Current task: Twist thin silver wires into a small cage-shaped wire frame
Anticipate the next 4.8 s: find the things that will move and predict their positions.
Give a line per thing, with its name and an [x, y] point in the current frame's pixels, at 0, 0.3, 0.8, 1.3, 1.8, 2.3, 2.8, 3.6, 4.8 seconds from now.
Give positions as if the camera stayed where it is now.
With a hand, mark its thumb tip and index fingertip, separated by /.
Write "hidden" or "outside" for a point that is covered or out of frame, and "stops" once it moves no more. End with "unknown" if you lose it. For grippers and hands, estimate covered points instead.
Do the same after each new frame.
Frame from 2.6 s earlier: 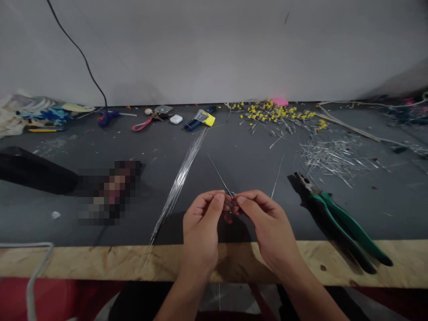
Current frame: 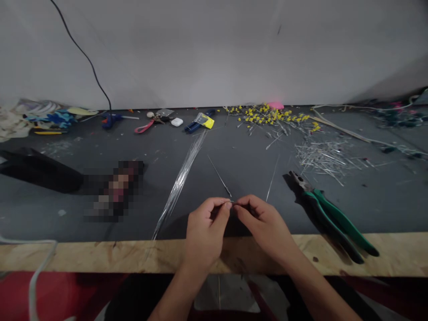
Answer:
left hand: [229, 204]/[232, 203] [229, 202]/[232, 203] [228, 201]/[231, 200] [229, 199]/[231, 200] [226, 197]/[229, 197] [227, 198]/[230, 196] [225, 196]/[227, 195] [226, 197]/[228, 196] [225, 193]/[226, 195]
right hand: [236, 206]/[232, 211] [238, 206]/[237, 214] [237, 203]/[233, 202] [236, 200]/[233, 202] [235, 199]/[232, 198] [235, 198]/[233, 196] [235, 197]/[232, 193] [237, 197]/[232, 198] [238, 194]/[234, 194]

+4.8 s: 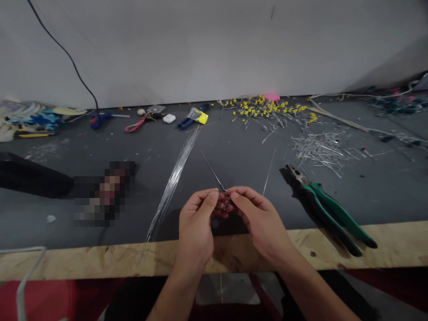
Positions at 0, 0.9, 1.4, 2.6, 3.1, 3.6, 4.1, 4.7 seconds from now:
small silver wire cage frame: [225, 201] [227, 199] [227, 202] [228, 206] [227, 207] [225, 209] [222, 211] [224, 206]
left hand: [218, 191]/[219, 193] [221, 191]/[224, 193] [225, 196]/[228, 196] [224, 202]/[230, 202] [223, 203]/[227, 201] [221, 202]/[224, 203] [219, 202]/[220, 204] [220, 199]/[222, 199]
right hand: [231, 192]/[227, 193] [230, 192]/[228, 192] [229, 198]/[232, 201] [233, 208]/[232, 210] [230, 207]/[228, 212] [232, 209]/[231, 217] [229, 212]/[227, 219] [230, 204]/[227, 210]

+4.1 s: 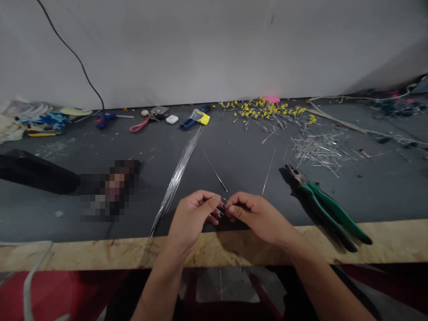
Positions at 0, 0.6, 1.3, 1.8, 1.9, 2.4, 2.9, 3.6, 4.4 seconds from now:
small silver wire cage frame: [223, 207] [225, 202] [228, 200] [228, 210] [229, 210] [233, 209] [230, 204] [228, 205] [229, 208]
left hand: [220, 198]/[221, 201] [221, 195]/[223, 195] [225, 200]/[229, 202] [226, 207]/[231, 211] [226, 208]/[233, 212] [231, 207]/[237, 212] [226, 198]/[228, 200] stops
right hand: [229, 208]/[227, 214] [230, 200]/[227, 206] [234, 196]/[228, 194] [233, 210]/[226, 206] [233, 209]/[227, 206] [238, 206]/[232, 205] [236, 204]/[232, 211] [233, 202]/[240, 217] [236, 209]/[232, 213]

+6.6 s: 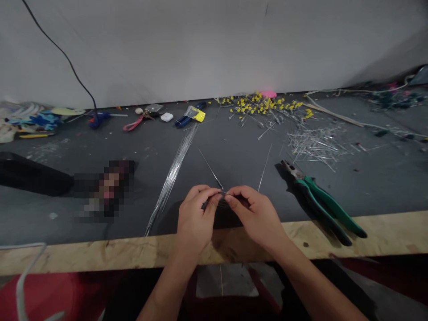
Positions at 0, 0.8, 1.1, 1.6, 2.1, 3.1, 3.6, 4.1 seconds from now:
left hand: [219, 195]/[225, 191] [219, 198]/[223, 196] [221, 197]/[222, 194] [221, 194]/[210, 181] [218, 194]/[214, 180] [224, 195]/[215, 174] [224, 194]/[219, 180] [220, 195]/[219, 187]

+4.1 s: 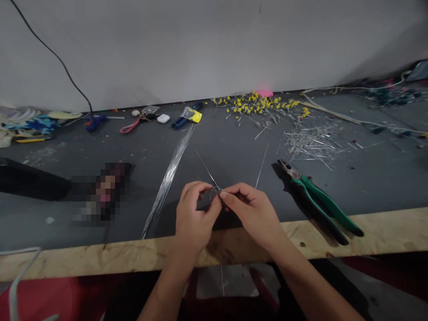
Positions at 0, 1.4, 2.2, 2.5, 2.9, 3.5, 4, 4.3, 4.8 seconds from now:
small silver wire cage frame: [212, 196] [222, 209] [227, 203] [226, 202] [227, 209] [225, 213] [218, 197] [217, 196] [220, 201]
left hand: [215, 197]/[214, 188] [214, 205]/[217, 206] [219, 203]/[222, 199] [219, 199]/[220, 197] [219, 202]/[223, 204] [221, 206]/[222, 210] [207, 190]/[209, 189] [213, 193]/[212, 189] [218, 198]/[216, 196]
right hand: [223, 193]/[220, 197] [225, 203]/[225, 209] [230, 195]/[230, 200] [230, 195]/[229, 199] [230, 200]/[228, 202] [226, 203]/[225, 205] [225, 190]/[223, 193] [222, 194]/[220, 197] [225, 198]/[223, 201]

